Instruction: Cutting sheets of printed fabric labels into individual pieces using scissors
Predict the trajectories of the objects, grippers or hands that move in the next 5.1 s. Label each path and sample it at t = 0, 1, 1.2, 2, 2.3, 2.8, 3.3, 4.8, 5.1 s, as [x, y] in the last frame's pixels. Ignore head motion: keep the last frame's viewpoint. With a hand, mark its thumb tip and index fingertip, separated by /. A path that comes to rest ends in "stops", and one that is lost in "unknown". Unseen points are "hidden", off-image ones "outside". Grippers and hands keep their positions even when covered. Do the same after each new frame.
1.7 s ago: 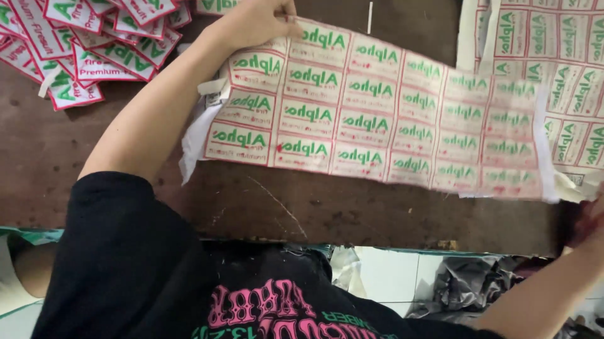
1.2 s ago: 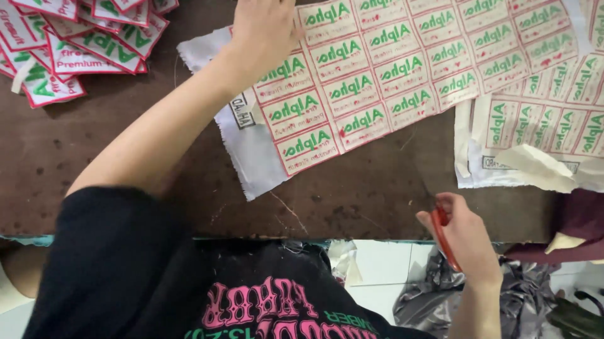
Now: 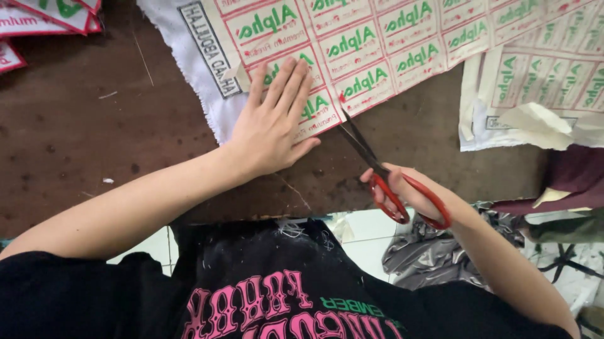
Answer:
red-handled scissors: [381, 171] [371, 159] [368, 158] [360, 147] [360, 147] [367, 153] [366, 148] [358, 133] [358, 133]
left hand: [321, 139]/[312, 72] [322, 141]/[312, 74] [322, 141]/[312, 74] [325, 140]/[313, 75] [333, 144]/[313, 70] [318, 116]/[293, 37] stops
right hand: [395, 171]/[363, 182] [382, 153]/[354, 177] [375, 155]/[354, 177] [371, 140]/[346, 165] [364, 140]/[346, 165] [359, 160]/[370, 181] [377, 147]/[356, 180] [371, 129]/[358, 170] [366, 131]/[362, 171]

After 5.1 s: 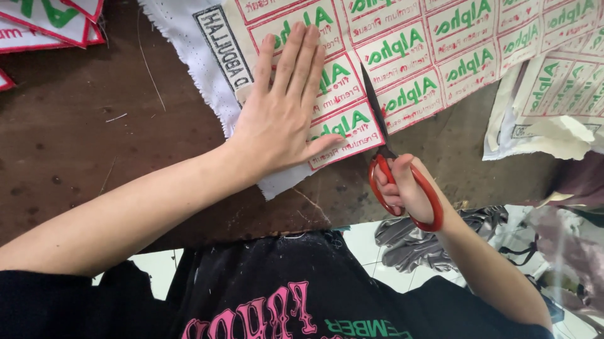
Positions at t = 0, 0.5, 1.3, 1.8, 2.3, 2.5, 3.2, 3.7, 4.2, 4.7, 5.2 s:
red-handled scissors: [389, 154] [389, 147] [388, 138] [386, 135] [386, 130] [386, 128] [385, 122] [386, 154] [400, 157] [382, 155] [379, 153]
large sheet of Alpha fabric labels: [427, 45] [427, 45] [427, 45] [427, 45] [427, 45] [427, 45] [427, 45] [458, 10] [447, 5] outside outside
left hand: [351, 142]/[325, 46] [350, 143]/[324, 46] [349, 144]/[324, 46] [349, 144]/[325, 45] [350, 142]/[326, 44] [350, 142]/[326, 44] [355, 131]/[327, 35] [331, 7]/outside [325, 32]/outside [314, 39]/[335, 19] [310, 44]/[322, 32]
right hand: [402, 158]/[387, 190] [410, 146]/[389, 179] [403, 135]/[382, 173] [399, 130]/[381, 171] [395, 122]/[385, 166] [401, 120]/[382, 165] [401, 120]/[382, 159] [377, 176]/[377, 175] [447, 183]/[332, 137] [417, 181]/[334, 158] [413, 176]/[318, 129]

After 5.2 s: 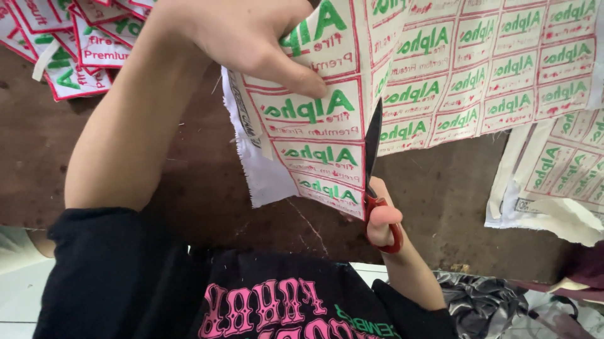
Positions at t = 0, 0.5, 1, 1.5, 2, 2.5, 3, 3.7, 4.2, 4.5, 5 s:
red-handled scissors: [370, 190] [370, 188] [372, 187] [368, 184] [366, 177] [371, 181] [370, 179] [370, 175] [365, 175] [365, 169] [363, 169]
large sheet of Alpha fabric labels: [434, 66] [435, 66] [435, 65] [438, 64] [441, 66] [440, 78] [436, 79] [441, 78] [439, 75] [435, 75] [440, 71]
left hand: [323, 96]/[335, 90] [322, 97]/[323, 96] [321, 95]/[333, 90] [316, 93]/[327, 87] [323, 91]/[328, 88] [328, 101]/[351, 107] [326, 104]/[344, 112] [325, 111]/[346, 117] [345, 76]/[352, 79] [335, 73]/[313, 78] [335, 80]/[318, 79]
right hand: [395, 213]/[324, 163] [395, 211]/[324, 158] [403, 209]/[322, 155] [393, 211]/[332, 174] [395, 199]/[314, 147] [393, 204]/[320, 153] [382, 204]/[321, 151] [387, 201]/[321, 144] [383, 188]/[322, 133] [376, 173]/[320, 125] [378, 191]/[315, 130]

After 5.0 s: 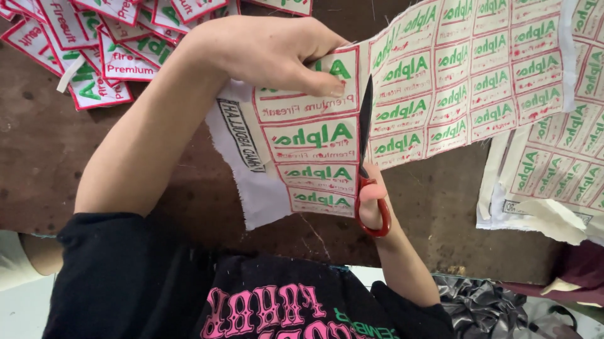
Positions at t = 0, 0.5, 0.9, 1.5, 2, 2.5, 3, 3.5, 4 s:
red-handled scissors: [363, 169] [362, 170] [362, 168] [361, 164] [364, 159] [363, 155] [438, 188] [427, 257] [400, 220]
large sheet of Alpha fabric labels: [427, 82] [428, 84] [432, 86] [456, 84] [424, 107] stops
strip of Alpha labels with white fabric edge: hidden hidden hidden [296, 155] [293, 160] [289, 165] [200, 108] [201, 100] [201, 100]
left hand: [337, 91]/[322, 91] [340, 98]/[324, 96] [344, 108]/[330, 108] [343, 114]/[311, 96] [344, 121]/[305, 88] [347, 122]/[305, 88] [257, 46]/[256, 48] [315, 72]/[295, 56] [371, 221]/[353, 235]
right hand: [379, 187]/[318, 137] [373, 191]/[312, 148] [374, 192]/[320, 142] [373, 189]/[322, 133] [374, 189]/[322, 133] [376, 184]/[323, 122] [459, 216]/[407, 212] [439, 257]/[413, 280] [422, 222]/[386, 249]

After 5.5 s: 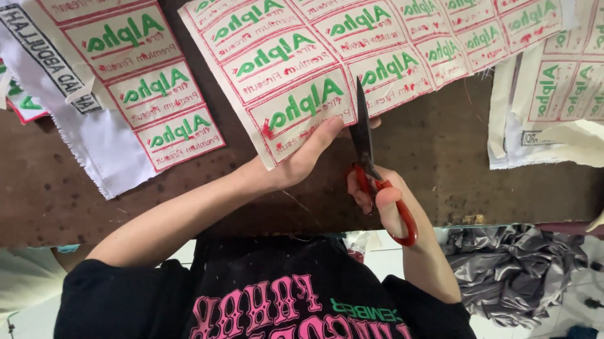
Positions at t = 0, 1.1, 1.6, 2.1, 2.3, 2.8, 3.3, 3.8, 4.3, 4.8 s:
red-handled scissors: [370, 171] [363, 174] [359, 172] [355, 175] [354, 172] [352, 169] [345, 174] stops
large sheet of Alpha fabric labels: [382, 47] [388, 35] [390, 47] [391, 50] [392, 50] [389, 48] [385, 49] [379, 52] stops
left hand: [346, 133]/[350, 93] [283, 98]/[289, 63] [288, 119]/[308, 81] [285, 125]/[312, 85] [286, 129]/[316, 91] [282, 134]/[311, 103] [230, 79]/[253, 38] [231, 115]/[242, 109] [245, 125]/[257, 114] [240, 127]/[257, 102]
right hand: [399, 196]/[353, 202] [378, 198]/[349, 204] [361, 179]/[342, 198] [371, 183]/[341, 204] [361, 174]/[339, 198] [377, 189]/[333, 198] [351, 198]/[333, 201] [377, 206]/[323, 211] [379, 202]/[321, 206] [364, 204]/[325, 207]

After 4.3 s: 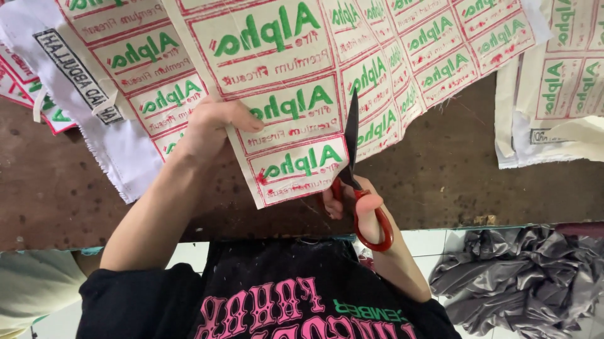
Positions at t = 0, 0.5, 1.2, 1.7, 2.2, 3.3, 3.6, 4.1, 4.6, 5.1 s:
left hand: [254, 131]/[265, 120] [249, 133]/[265, 108] [261, 130]/[283, 98] [257, 134]/[278, 106] [257, 133]/[277, 104] [282, 95]/[287, 79] [275, 90]/[274, 80] [289, 109]/[282, 84] [303, 125]/[301, 107] [300, 122]/[302, 102]
right hand: [384, 201]/[328, 208] [370, 203]/[333, 209] [373, 193]/[335, 210] [372, 201]/[337, 212] [388, 200]/[338, 220] [374, 193]/[325, 204] [395, 193]/[320, 199] [379, 191]/[316, 195] [374, 192]/[308, 200] [382, 196]/[339, 209]

